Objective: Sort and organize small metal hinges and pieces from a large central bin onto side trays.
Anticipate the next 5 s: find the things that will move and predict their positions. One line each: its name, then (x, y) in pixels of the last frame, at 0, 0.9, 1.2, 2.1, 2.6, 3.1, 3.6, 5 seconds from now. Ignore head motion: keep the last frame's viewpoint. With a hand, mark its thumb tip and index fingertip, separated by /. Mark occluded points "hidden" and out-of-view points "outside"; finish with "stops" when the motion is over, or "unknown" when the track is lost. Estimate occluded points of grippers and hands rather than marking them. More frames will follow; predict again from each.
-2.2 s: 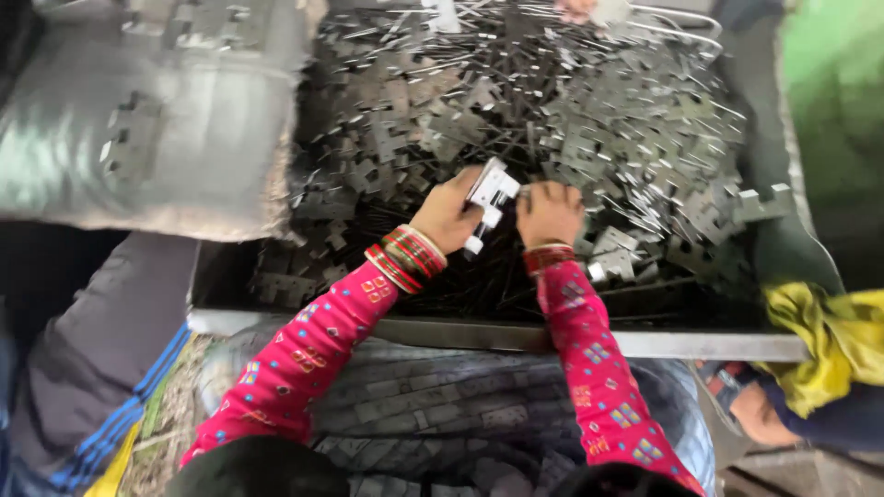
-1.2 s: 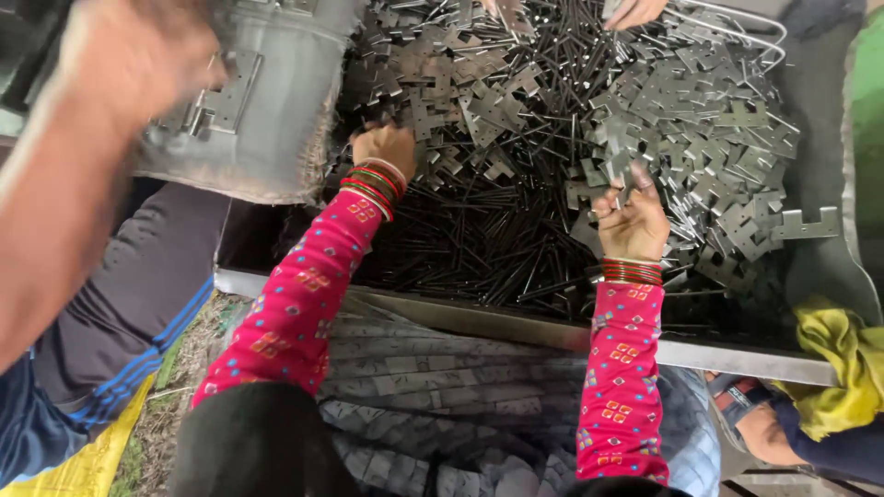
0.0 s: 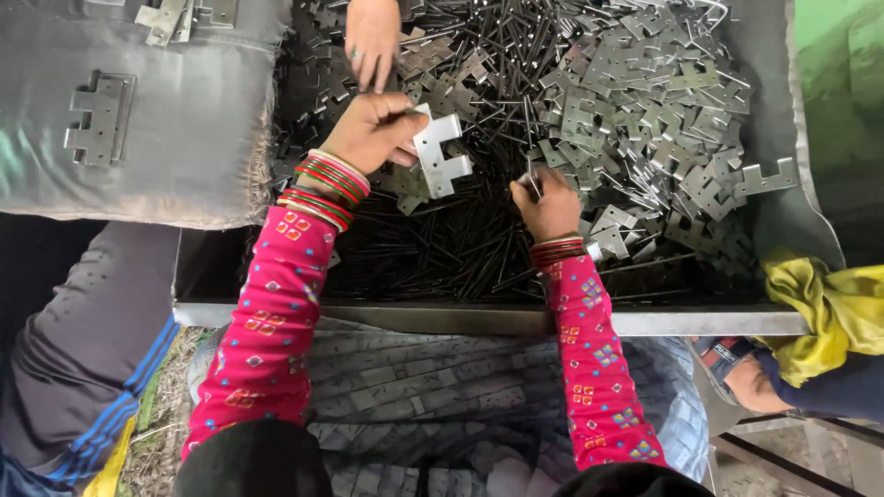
notched steel hinge leaf: (437, 152) (452, 137) (482, 174) (485, 130) (144, 75) (146, 122) stops
notched steel hinge leaf: (532, 179) (587, 171) (528, 211) hidden hidden hidden hidden hidden
notched steel hinge leaf: hidden hidden hidden hidden (534, 180) (567, 144) (493, 205) hidden
tarnished steel hinge leaf: hidden hidden hidden hidden (421, 191) (421, 191) (424, 178) (490, 177)
left hand: (421, 122)/(425, 127) (446, 116)/(452, 126) (495, 167)/(484, 160) (461, 161)/(472, 125) (149, 86)/(143, 74) (418, 183)/(406, 167) (419, 190)/(415, 188) (471, 169)/(475, 170)
right hand: (516, 183)/(532, 183) (555, 175)/(555, 173) (543, 188)/(526, 185) (545, 169)/(551, 164) (545, 173)/(550, 171) (588, 181)/(581, 150) (483, 207)/(483, 196) (538, 182)/(544, 177)

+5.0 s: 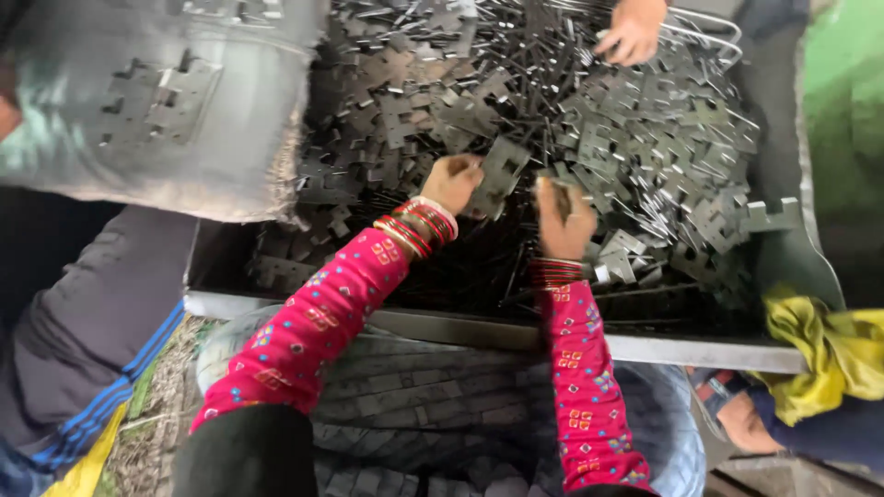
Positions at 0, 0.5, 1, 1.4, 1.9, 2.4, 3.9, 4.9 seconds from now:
tarnished steel hinge leaf: (499, 177) (254, 30) (225, 102) stops
notched steel hinge leaf: hidden hidden hidden (426, 180) (489, 215) (477, 109) outside (90, 115)
notched steel hinge leaf: hidden (575, 185) (568, 166) (619, 208) (533, 183) (601, 202) hidden hidden
notched steel hinge leaf: hidden hidden hidden hidden hidden hidden (564, 227) (619, 228)
left hand: (480, 169)/(483, 171) (274, 61)/(252, 34) (405, 156)/(377, 123) (434, 200)/(435, 196) (477, 205)/(468, 202) (435, 86)/(466, 94) (72, 87)/(70, 63) (430, 219)/(432, 212)
right hand: (545, 184)/(551, 180) (575, 188)/(585, 199) (589, 180)/(589, 177) (663, 180)/(645, 184) (527, 197)/(544, 182) (622, 175)/(608, 176) (548, 232)/(568, 233) (654, 201)/(626, 202)

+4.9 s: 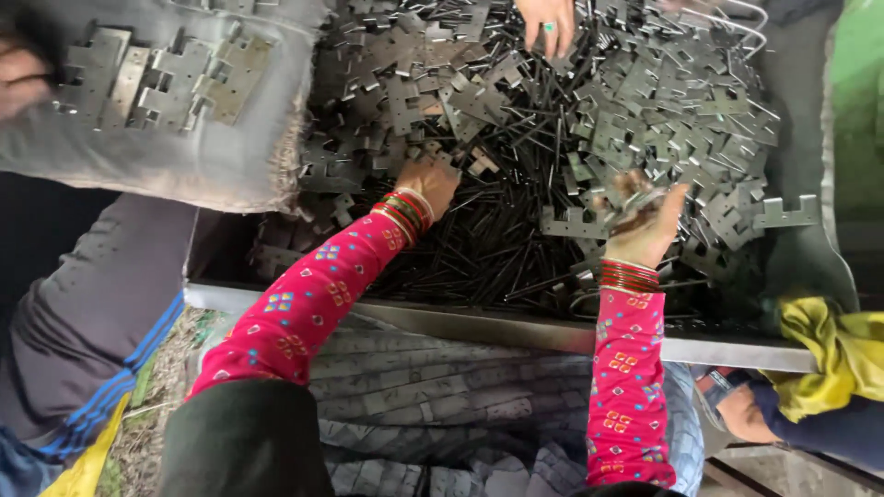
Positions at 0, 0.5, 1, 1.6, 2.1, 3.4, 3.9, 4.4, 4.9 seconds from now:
notched steel hinge leaf: (435, 155) (470, 149) (477, 143) (516, 190) (501, 155) (237, 71) (237, 71) (237, 71) hidden
notched steel hinge leaf: (635, 207) (476, 209) (538, 195) (531, 192) hidden hidden hidden hidden hidden
tarnished steel hinge leaf: hidden hidden hidden hidden hidden hidden (419, 89) (453, 115) (475, 139)
notched steel hinge leaf: (569, 222) (569, 222) (569, 222) (569, 222) (569, 222) (569, 222) (571, 204) (627, 185) (564, 205)
left hand: (442, 196)/(444, 189) (457, 147)/(450, 124) (471, 130)/(462, 114) (532, 215)/(503, 183) (490, 129)/(518, 142) (376, 153)/(373, 156) (433, 134)/(427, 126) (446, 97)/(440, 89) (470, 133)/(466, 132)
right hand: (673, 180)/(644, 181) (465, 224)/(484, 215) (509, 207)/(515, 202) (550, 180)/(523, 185) (555, 182)/(518, 183) (498, 211)/(509, 203) (560, 215)/(568, 200) (585, 186)/(593, 178) (545, 214)/(559, 214)

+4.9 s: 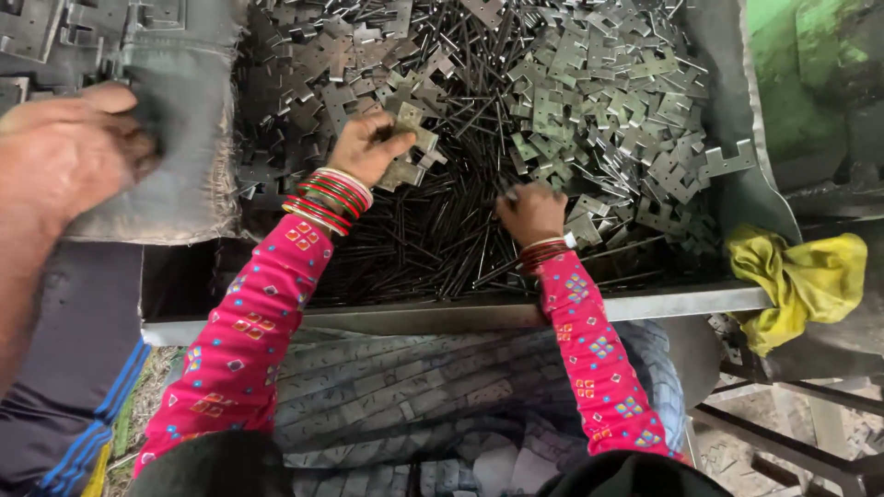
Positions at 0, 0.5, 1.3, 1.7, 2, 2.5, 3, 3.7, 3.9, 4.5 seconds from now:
tarnished steel hinge leaf: (410, 145) (423, 139) (429, 133) (163, 47) (133, 49) stops
notched steel hinge leaf: (514, 196) (555, 205) hidden hidden hidden hidden hidden hidden hidden hidden
notched steel hinge leaf: hidden hidden hidden hidden hidden hidden (355, 153) (446, 155) (455, 216) (462, 145)
notched steel hinge leaf: hidden hidden hidden hidden (555, 217) (616, 206) (528, 199) (497, 212) (502, 208) (559, 206)
left hand: (410, 139)/(406, 139) (423, 134)/(430, 138) (414, 150)/(418, 126) (183, 79)/(179, 85) (190, 66)/(112, 47) (353, 163)/(343, 162) (372, 175)/(359, 162) (426, 159)/(430, 147) (457, 203)/(451, 205) (450, 145)/(455, 135)
right hand: (502, 206)/(516, 205) (557, 181)/(548, 182) (530, 221)/(557, 199) (536, 230)/(557, 203) (536, 224)/(561, 202) (656, 181)/(615, 166) (512, 202)/(525, 199) (498, 231)/(507, 206) (506, 223)/(512, 205) (555, 197)/(546, 191)

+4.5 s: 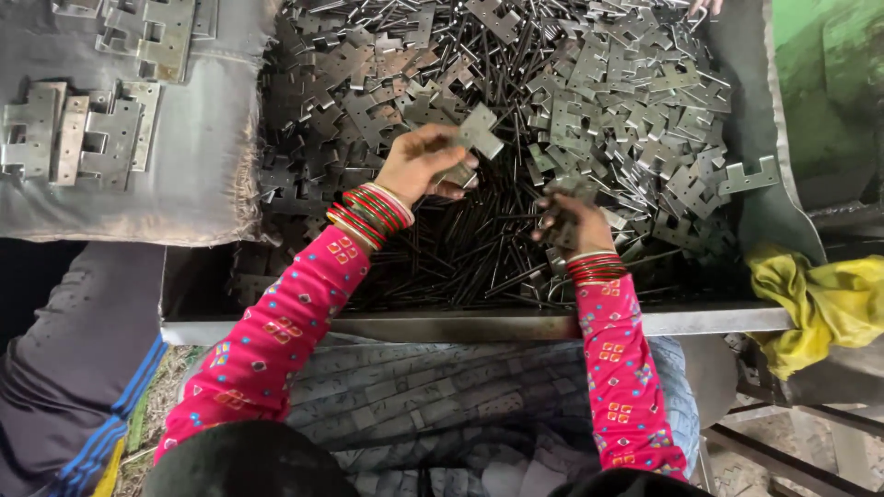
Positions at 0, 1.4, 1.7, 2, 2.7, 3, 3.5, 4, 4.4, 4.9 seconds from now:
notched steel hinge leaf: (470, 145) (488, 186) (441, 126) (183, 83) (157, 135) (157, 135) hidden hidden hidden hidden
left hand: (458, 145)/(463, 136) (478, 198)/(478, 176) (416, 161)/(424, 134) (185, 107)/(177, 91) (378, 181)/(365, 168) (371, 201)/(356, 194) (360, 224)/(348, 206) unknown
right hand: (561, 197)/(553, 192) (541, 215)/(557, 210) (562, 199)/(572, 196) (562, 202)/(572, 196) (585, 194)/(590, 186) (569, 194)/(587, 181) (545, 192)/(553, 191) (504, 262)/(518, 250) (514, 252)/(533, 260) (520, 241)/(533, 249)

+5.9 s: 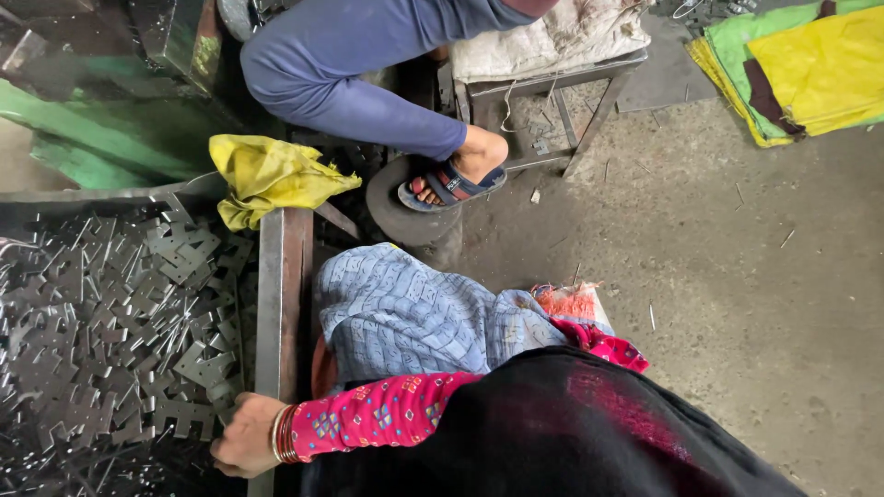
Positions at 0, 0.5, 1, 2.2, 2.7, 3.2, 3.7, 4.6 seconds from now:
bent metal wire loop: hidden hidden hidden hidden hidden (265, 352) outside outside
right hand: (219, 466)/(243, 450) (214, 459)/(237, 443) (209, 469)/(227, 450) (201, 490)/(214, 469) (205, 455)/(206, 431) (253, 302)/(238, 300) outside outside

